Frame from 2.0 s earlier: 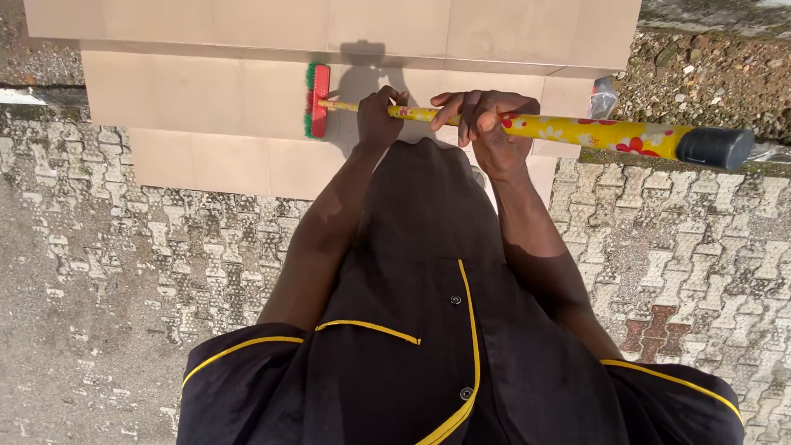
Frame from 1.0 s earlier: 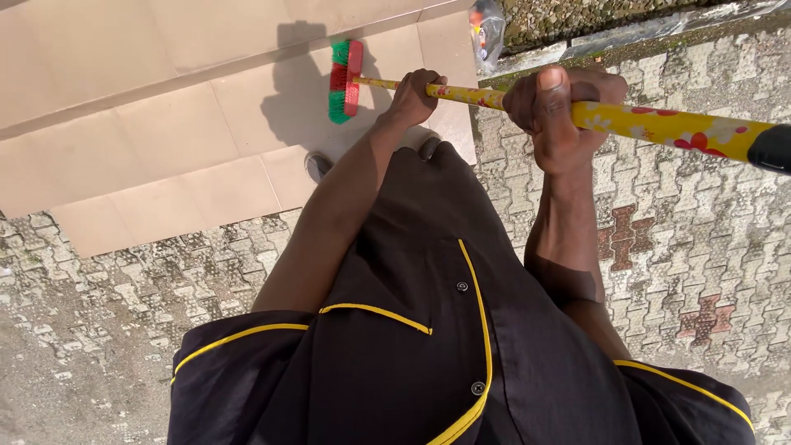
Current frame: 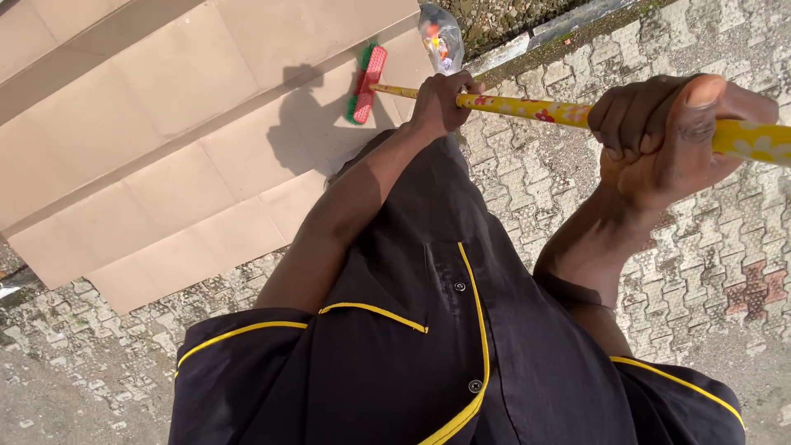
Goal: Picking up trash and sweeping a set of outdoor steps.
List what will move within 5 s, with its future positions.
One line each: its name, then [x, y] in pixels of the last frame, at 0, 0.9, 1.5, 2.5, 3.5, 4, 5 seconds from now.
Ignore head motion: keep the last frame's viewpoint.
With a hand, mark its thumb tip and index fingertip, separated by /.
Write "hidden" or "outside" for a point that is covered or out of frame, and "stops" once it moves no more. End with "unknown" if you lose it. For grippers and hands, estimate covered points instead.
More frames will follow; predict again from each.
broom with yellow floral handle and red-green head: [525, 109] [374, 166] [179, 165] outside outside outside outside
left hand: [472, 99]/[472, 92] [367, 135]/[357, 143] [210, 157]/[201, 157] [43, 81]/[59, 99] outside outside [58, 28]/[64, 38]
right hand: [713, 96]/[660, 139] [413, 214]/[436, 230] [49, 236]/[83, 230] outside outside outside outside

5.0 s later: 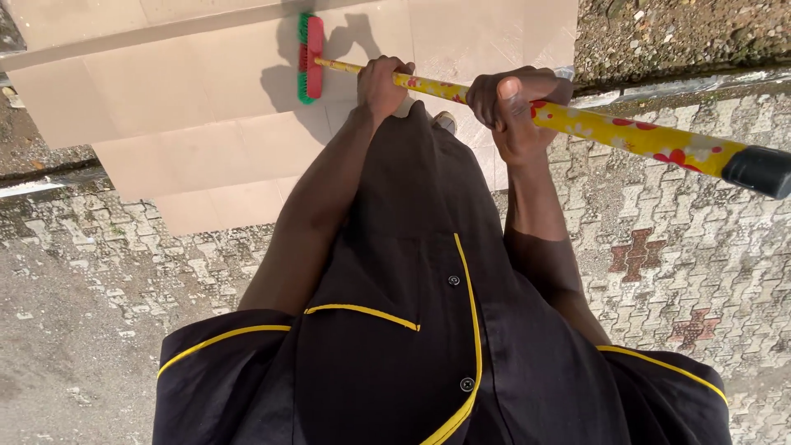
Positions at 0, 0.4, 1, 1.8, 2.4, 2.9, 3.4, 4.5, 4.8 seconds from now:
broom with yellow floral handle and red-green head: [445, 90] [588, 72] [584, 78] [621, 98] [636, 81] outside outside outside outside
left hand: [412, 69]/[407, 73] [548, 53]/[525, 71] [514, 76]/[503, 72] [548, 98]/[539, 84] [552, 69]/[550, 66] [700, 63]/[702, 55] [722, 71]/[716, 63] [765, 61]/[762, 56] [718, 39]/[712, 36]
right hand: [515, 81]/[513, 120] [727, 54]/[723, 68] [754, 70]/[717, 97] outside/[761, 143] outside/[772, 110] outside outside outside outside

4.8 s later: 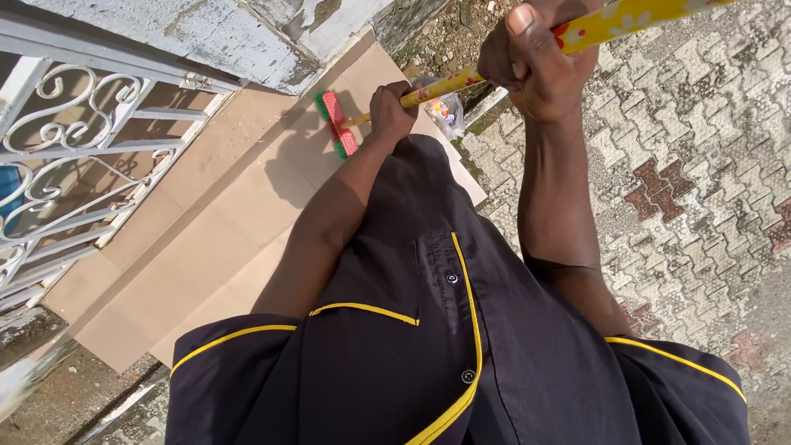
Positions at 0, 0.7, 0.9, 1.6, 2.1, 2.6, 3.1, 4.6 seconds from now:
broom with yellow floral handle and red-green head: [455, 83] [484, 80] [455, 74] [456, 84] [315, 116] [259, 63] outside outside
left hand: [419, 95]/[416, 94] [465, 75]/[460, 73] [424, 79]/[417, 84] [460, 83]/[455, 68] [351, 106]/[342, 104] [308, 119]/[298, 113] [305, 89]/[283, 64] [251, 96]/[231, 79]
right hand: [525, 17]/[529, 56] [539, 32]/[532, 70] [523, 9]/[527, 54] [466, 51]/[439, 47] [211, 79]/[213, 79] [152, 114]/[155, 116] [204, 60]/[222, 72] [251, 85]/[256, 57]

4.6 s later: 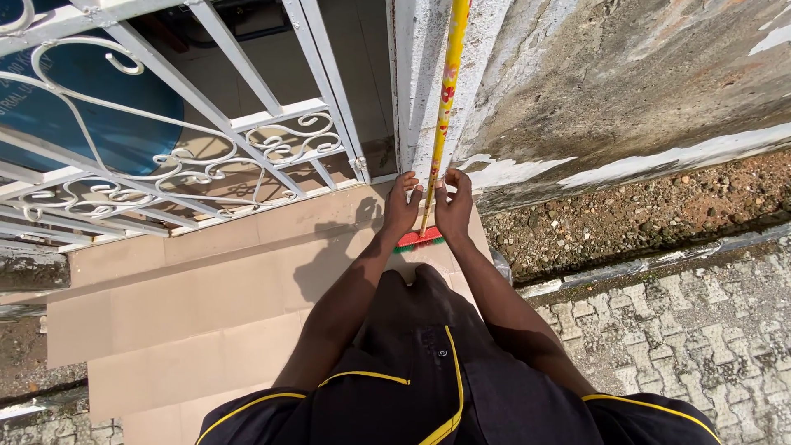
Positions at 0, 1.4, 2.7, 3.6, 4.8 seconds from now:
left hand: [421, 189]/[413, 174] [497, 404]/[509, 388] outside outside outside
right hand: [438, 182]/[451, 169] [492, 410]/[503, 407] outside outside outside

